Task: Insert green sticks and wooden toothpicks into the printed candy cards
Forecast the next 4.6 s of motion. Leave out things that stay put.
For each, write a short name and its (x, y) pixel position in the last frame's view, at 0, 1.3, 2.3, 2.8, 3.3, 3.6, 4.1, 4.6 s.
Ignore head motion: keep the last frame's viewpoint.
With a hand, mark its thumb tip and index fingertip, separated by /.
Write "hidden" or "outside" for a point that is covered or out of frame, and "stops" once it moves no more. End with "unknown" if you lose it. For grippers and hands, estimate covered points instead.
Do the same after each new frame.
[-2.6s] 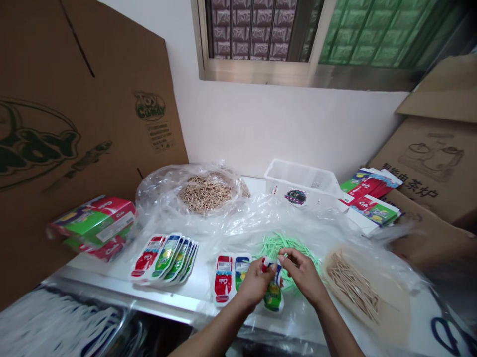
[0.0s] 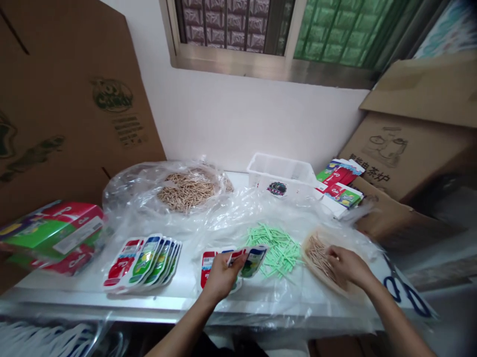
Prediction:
red and green printed candy card: (246, 262) (330, 224) (315, 219) (287, 235) (265, 247) (267, 257) (269, 268) (263, 288)
small bunch of wooden toothpicks: (322, 257) (330, 253) (332, 237) (307, 237) (277, 247) (278, 253) (271, 252) (260, 244)
left hand: (250, 255)/(250, 268) (325, 229)/(332, 224) (311, 216)/(315, 223) (292, 234)/(291, 245) (272, 253)/(269, 253) (262, 264)/(272, 251) (268, 262)/(268, 271) (263, 257)/(265, 260)
right hand: (326, 258)/(325, 261) (336, 251)/(327, 250) (331, 232)/(324, 227) (307, 245)/(307, 250) (283, 254)/(284, 259) (285, 259)/(283, 258) (279, 254)/(267, 246) (264, 251)/(262, 254)

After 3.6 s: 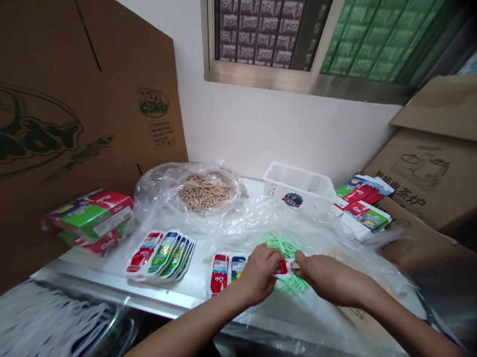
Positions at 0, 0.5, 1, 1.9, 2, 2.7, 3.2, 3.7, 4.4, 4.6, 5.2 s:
red and green printed candy card: (282, 268) (283, 279) (276, 300) (274, 301) (274, 302) (275, 308) (275, 307) (275, 308) (270, 301) (272, 291) (253, 266)
small bunch of wooden toothpicks: (294, 266) (286, 263) (275, 254) (275, 256) (273, 256) (274, 256) (273, 256) (272, 259) (266, 262) (269, 261) (248, 243)
left hand: (275, 275)/(287, 262) (283, 273)/(282, 283) (277, 267)/(279, 271) (276, 269)/(276, 278) (275, 268)/(277, 276) (273, 269)/(274, 277) (272, 268)/(274, 278) (271, 270)/(274, 279) (266, 269)/(269, 278) (268, 275)/(270, 282) (246, 262)/(249, 246)
right hand: (301, 273)/(298, 272) (294, 267)/(283, 257) (279, 261)/(277, 264) (278, 260)/(280, 265) (278, 260)/(280, 262) (276, 258)/(278, 266) (277, 257)/(276, 262) (274, 255)/(272, 260) (272, 260)/(270, 264) (273, 252)/(269, 253) (277, 261)/(274, 264)

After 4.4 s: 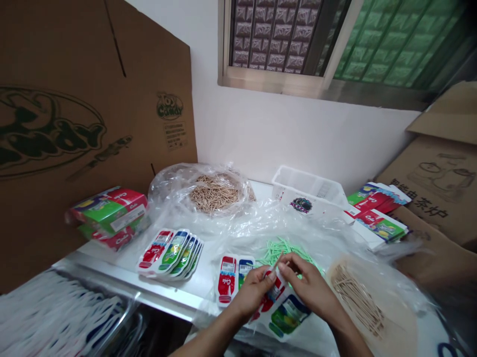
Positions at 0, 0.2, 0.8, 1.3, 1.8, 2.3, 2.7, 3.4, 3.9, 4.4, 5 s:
red and green printed candy card: (281, 306) (283, 296) (264, 268) (256, 260) (176, 249) (168, 249) stops
red and green printed candy card: (236, 279) (236, 279) (236, 279) (236, 279) (236, 279) (236, 279) (235, 284) (236, 287) (246, 299) (233, 289) (248, 269)
small bunch of wooden toothpicks: (277, 266) (280, 265) (259, 245) hidden hidden hidden hidden hidden hidden hidden hidden
left hand: (277, 272)/(280, 282) (280, 279)/(281, 287) (258, 264)/(260, 249) (251, 272)/(249, 248) (171, 246)/(162, 228) (197, 261)/(193, 257) (225, 275)/(220, 278) (234, 283)/(234, 273) (253, 280)/(250, 286) (242, 272)/(239, 276) (259, 269)/(254, 272)
right hand: (283, 264)/(281, 268) (285, 256)/(280, 257) (288, 266)/(285, 268) (279, 255)/(277, 257) (193, 235)/(195, 233) (213, 262)/(211, 267) (246, 293)/(247, 293) (254, 277)/(254, 282) (269, 280)/(270, 280) (274, 264)/(274, 260) (299, 256)/(301, 255)

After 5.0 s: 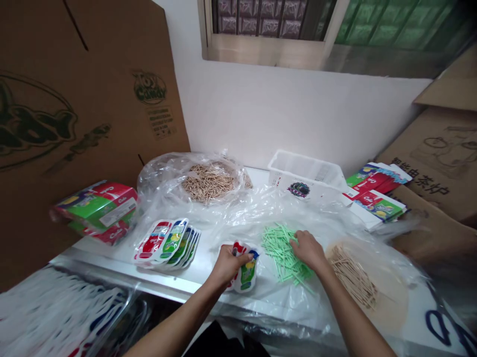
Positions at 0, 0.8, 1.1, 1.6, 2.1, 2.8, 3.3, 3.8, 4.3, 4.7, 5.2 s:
red and green printed candy card: (242, 259) (260, 227) (287, 224) (278, 221) (277, 218) (273, 237) (272, 246) (269, 247) (270, 250) (269, 252) (272, 257)
small bunch of green sticks: hidden (286, 244) (288, 243) (289, 236) (293, 240) (293, 237) (286, 241) (286, 242) (283, 248) stops
left hand: (254, 258)/(249, 260) (261, 224)/(260, 230) (285, 221)/(286, 226) (279, 218)/(282, 224) (280, 218)/(281, 222) (278, 238)/(274, 247) (274, 246)/(274, 245) (265, 249)/(270, 246) (264, 253)/(273, 247) (265, 254)/(271, 249) (263, 260)/(274, 254)
right hand: (295, 241)/(297, 240) (290, 239)/(285, 234) (285, 244)/(281, 244) (294, 231)/(285, 224) (294, 244)/(288, 244) (294, 243)/(293, 248) (292, 248)/(293, 254) (291, 248)/(292, 255) (288, 254)/(289, 259) (284, 255)/(286, 261) (285, 259)/(285, 259)

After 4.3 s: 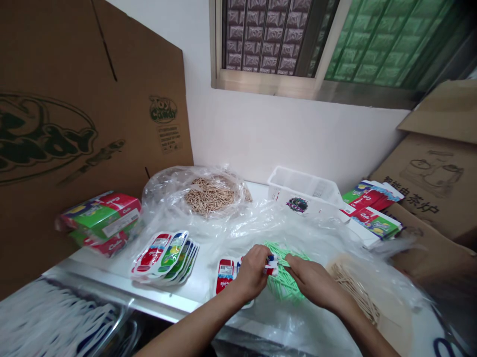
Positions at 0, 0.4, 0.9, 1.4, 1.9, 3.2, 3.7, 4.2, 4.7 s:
red and green printed candy card: (270, 264) (269, 265) (272, 271) (267, 280) (269, 286) (271, 295) (272, 299) (270, 300) (266, 287)
small bunch of green sticks: (282, 262) (281, 263) (281, 265) (274, 254) (276, 257) (274, 259) (276, 260) (277, 265) (271, 261)
left hand: (264, 267)/(273, 261) (265, 268)/(271, 262) (263, 275)/(274, 269) (275, 264)/(276, 266) (276, 262)/(273, 268) (278, 268)/(281, 271) (280, 273)/(283, 277) (277, 275)/(279, 282) (275, 271)/(269, 283)
right hand: (288, 268)/(289, 274) (284, 269)/(286, 276) (285, 274)/(285, 274) (279, 259)/(275, 250) (278, 258)/(280, 262) (279, 259)/(279, 257) (280, 259)/(277, 253) (282, 266)/(282, 271) (274, 258)/(269, 260)

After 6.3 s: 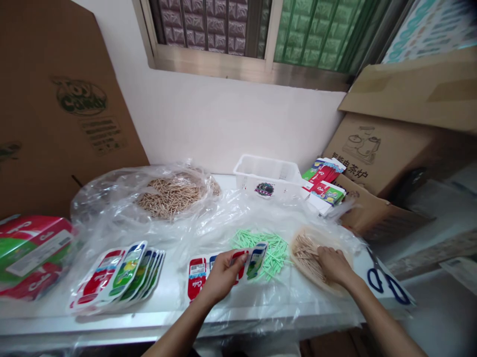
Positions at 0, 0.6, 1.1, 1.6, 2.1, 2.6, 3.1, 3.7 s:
red and green printed candy card: (248, 262) (254, 249) (255, 251) (244, 259) (241, 263) (251, 272) (238, 296) (239, 299)
small bunch of wooden toothpicks: (313, 253) (312, 242) (296, 245) (259, 255) (254, 261) (243, 256) (232, 251) (235, 252)
left hand: (248, 255)/(248, 267) (253, 244)/(257, 254) (254, 249)/(256, 257) (252, 263)/(247, 264) (242, 271)/(244, 265) (248, 278)/(251, 269) (234, 262)/(242, 266) (237, 263)/(245, 265)
right hand: (320, 257)/(320, 258) (314, 244)/(309, 247) (300, 251)/(299, 254) (264, 261)/(267, 264) (255, 268)/(266, 275) (260, 265)/(247, 255) (236, 256)/(237, 261) (237, 253)/(237, 257)

